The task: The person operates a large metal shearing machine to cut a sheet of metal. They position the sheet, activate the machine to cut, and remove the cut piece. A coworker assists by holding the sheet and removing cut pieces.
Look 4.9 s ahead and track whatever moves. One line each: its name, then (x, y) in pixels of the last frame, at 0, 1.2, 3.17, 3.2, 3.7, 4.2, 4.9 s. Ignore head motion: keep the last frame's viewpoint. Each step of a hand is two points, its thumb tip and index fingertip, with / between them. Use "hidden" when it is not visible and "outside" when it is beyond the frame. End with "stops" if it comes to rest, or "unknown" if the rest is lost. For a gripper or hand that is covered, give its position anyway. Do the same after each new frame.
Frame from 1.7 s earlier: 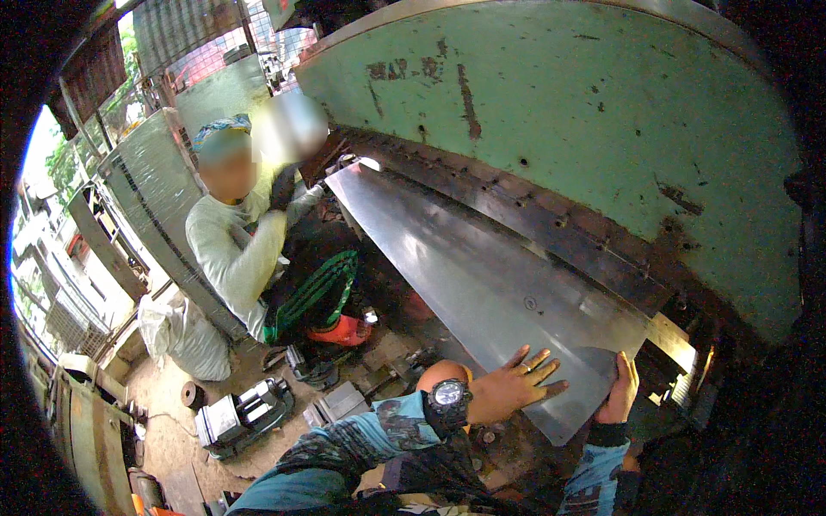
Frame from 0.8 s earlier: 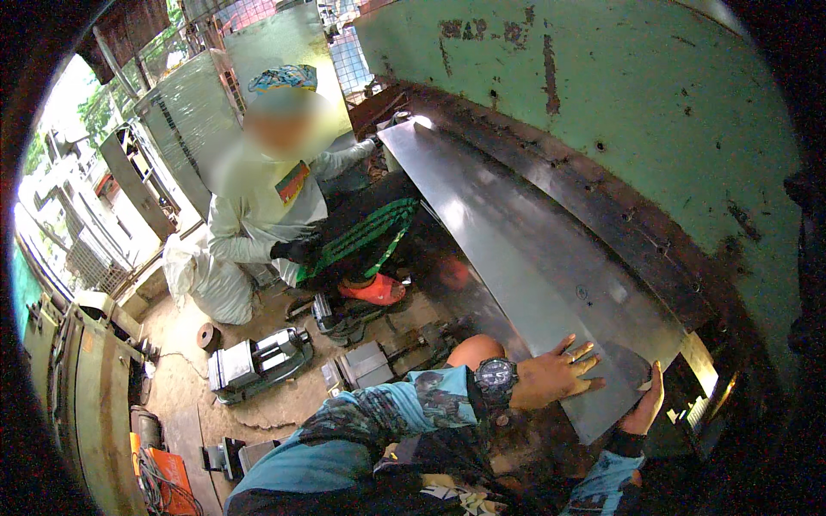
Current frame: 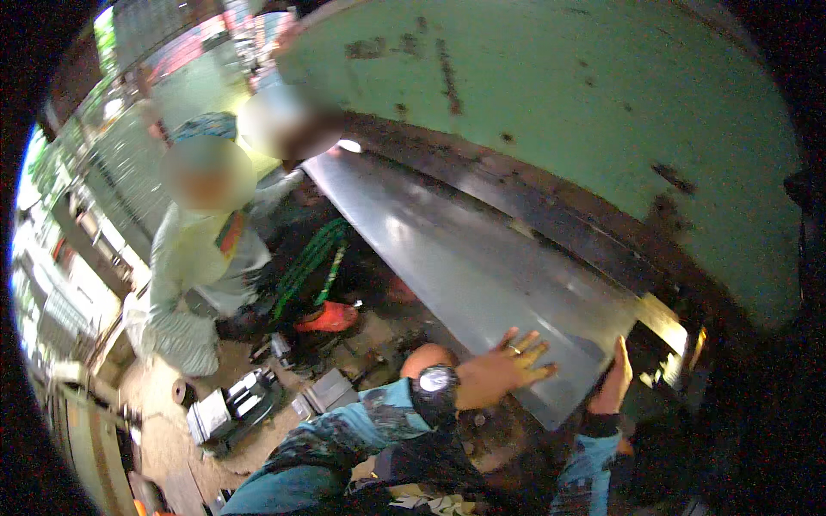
long shiny metal sheet: (471, 264) (506, 285) (473, 266) stops
left hand: (506, 377)/(553, 364) (490, 371)/(550, 363) (495, 390)/(557, 368) (495, 388)/(556, 367) stops
right hand: (622, 341)/(611, 337) (612, 465)/(632, 442) (606, 398)/(611, 393) stops

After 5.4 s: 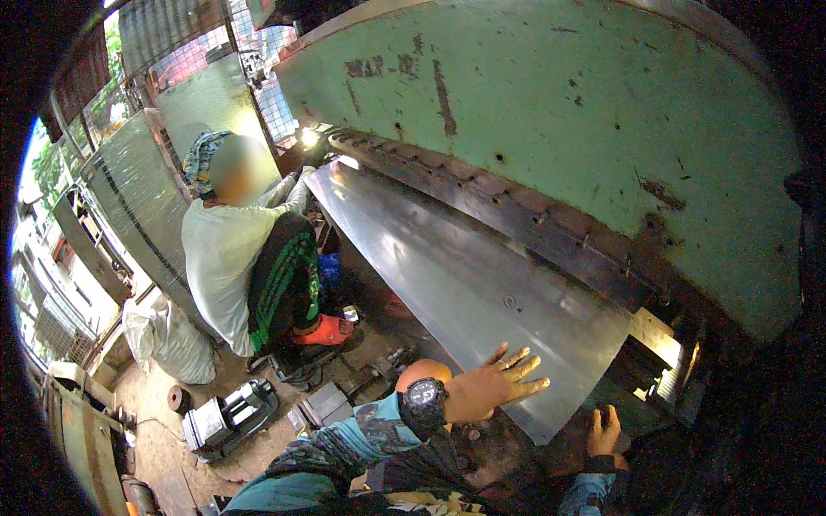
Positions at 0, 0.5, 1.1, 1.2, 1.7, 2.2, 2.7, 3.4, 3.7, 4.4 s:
long shiny metal sheet: (467, 281) (469, 280) (468, 280) (468, 280) (468, 281) (467, 281) (488, 293) (482, 302) (493, 304) (486, 303)
left hand: (487, 401)/(546, 380) (486, 403)/(544, 380) (488, 399)/(544, 380) (488, 400)/(544, 379) (483, 402)/(546, 381) (487, 400)/(546, 380) (483, 398)/(540, 380) (484, 414)/(541, 388) (481, 416)/(539, 397) (481, 418)/(540, 398)
right hand: (596, 412)/(601, 406) (596, 412)/(600, 405) (595, 413)/(601, 407) (596, 412)/(600, 407) (634, 381)/(608, 371) (623, 369)/(605, 357) (602, 352)/(597, 344) (603, 333)/(601, 330) (596, 346)/(615, 330) (570, 331)/(606, 314)

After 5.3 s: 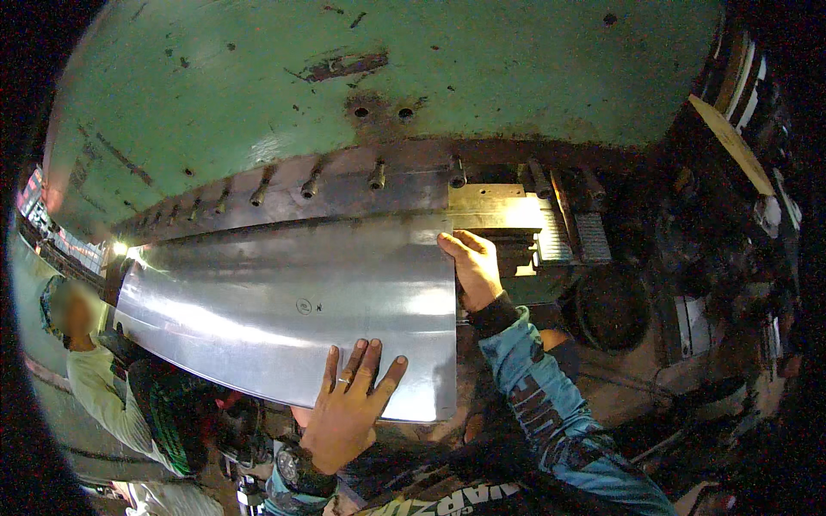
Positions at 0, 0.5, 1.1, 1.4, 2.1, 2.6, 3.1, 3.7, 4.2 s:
left hand: (375, 415)/(404, 359) (413, 409)/(443, 364) (395, 424)/(445, 364) stops
right hand: (439, 236)/(440, 244) (440, 239)/(437, 238) (457, 244)/(451, 252) (625, 254)/(621, 254) (608, 246)/(599, 263) stops

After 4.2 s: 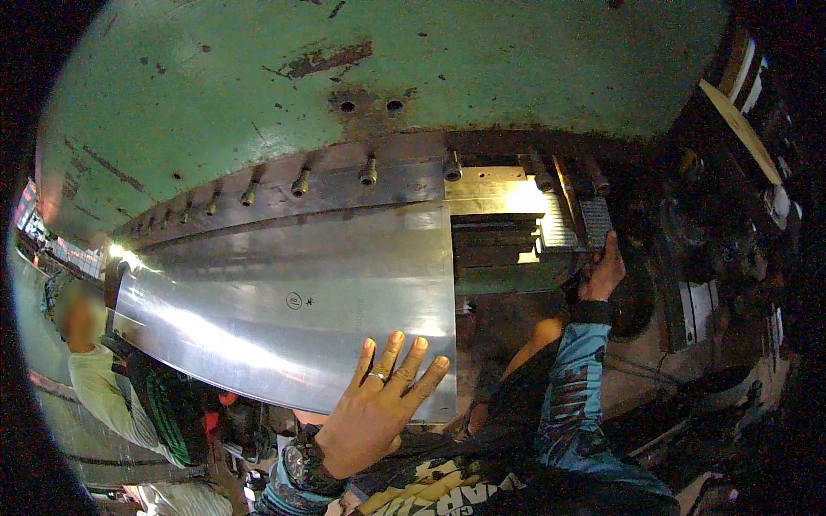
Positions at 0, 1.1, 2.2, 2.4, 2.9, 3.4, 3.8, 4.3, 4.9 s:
long shiny metal sheet: (275, 302) (276, 302) (277, 302) (277, 301) (277, 302) (277, 302) (271, 310) (260, 297) (249, 289)
left hand: (389, 425)/(445, 359) (389, 425)/(445, 358) (389, 425)/(445, 359) (389, 425)/(445, 359) (390, 422)/(445, 359) (389, 428)/(445, 358) (419, 400)/(450, 355) (452, 366)/(470, 336) (474, 328)/(483, 306)
right hand: (612, 233)/(601, 244) (610, 233)/(601, 241) (611, 232)/(602, 243) (610, 233)/(601, 241) (608, 235)/(602, 237) (610, 233)/(601, 237) (607, 233)/(599, 236) (566, 209)/(564, 214) (536, 205)/(539, 209)

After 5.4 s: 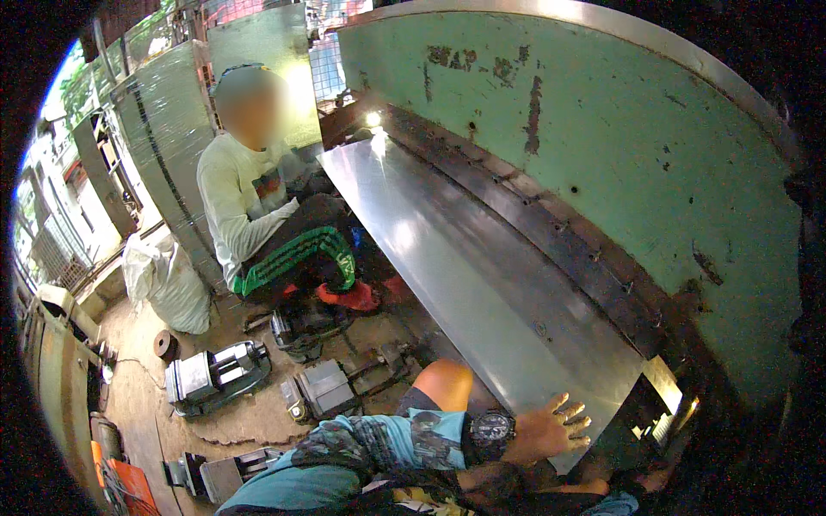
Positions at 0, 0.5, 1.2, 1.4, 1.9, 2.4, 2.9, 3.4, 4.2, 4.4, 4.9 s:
long shiny metal sheet: (488, 294) (493, 289) (540, 316) (541, 310) (559, 296) (573, 280) (574, 268) (574, 274) (511, 246) (515, 274) (505, 293)
left hand: (553, 450)/(585, 437) (555, 441)/(589, 428) (515, 400)/(547, 392) (519, 392)/(543, 389) (544, 367)/(575, 366) (572, 342)/(603, 342) (594, 325)/(616, 323) (591, 328)/(617, 324) (590, 354)/(627, 342) (556, 380)/(597, 372) (521, 414)/(556, 407)
right hand: (671, 437)/(666, 440) (670, 452)/(666, 454) (668, 452)/(662, 452) (671, 454)/(665, 448) (674, 454)/(663, 453) (674, 455)/(660, 458) (674, 454)/(660, 459) (662, 449)/(662, 451) (657, 440)/(657, 437) stops

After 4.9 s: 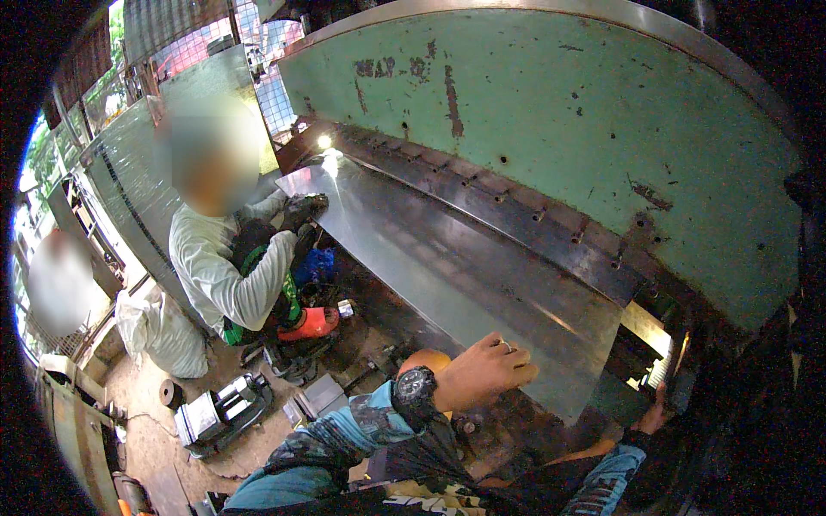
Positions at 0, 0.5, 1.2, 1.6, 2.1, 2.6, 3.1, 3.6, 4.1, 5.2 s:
long shiny metal sheet: (458, 273) (476, 290) (480, 297) (458, 300) (467, 388) (420, 328) (419, 332) (415, 328) (421, 340) (450, 351)
left hand: (501, 386)/(532, 372) (480, 403)/(507, 393) (489, 403)/(508, 396) (484, 384)/(511, 376) (513, 352)/(531, 342) (524, 384)/(534, 375) (516, 392)/(524, 386) (515, 398)/(522, 389) (527, 400)/(532, 391) (494, 391)/(509, 364)
right hand: (662, 386)/(663, 384) (660, 388)/(669, 397) (659, 401)/(671, 419) (570, 384)/(589, 365) (558, 405)/(565, 394) (540, 421)/(547, 415) (531, 434)/(539, 428) (536, 437)/(542, 431) (536, 434)/(542, 432) (542, 421)/(550, 423)

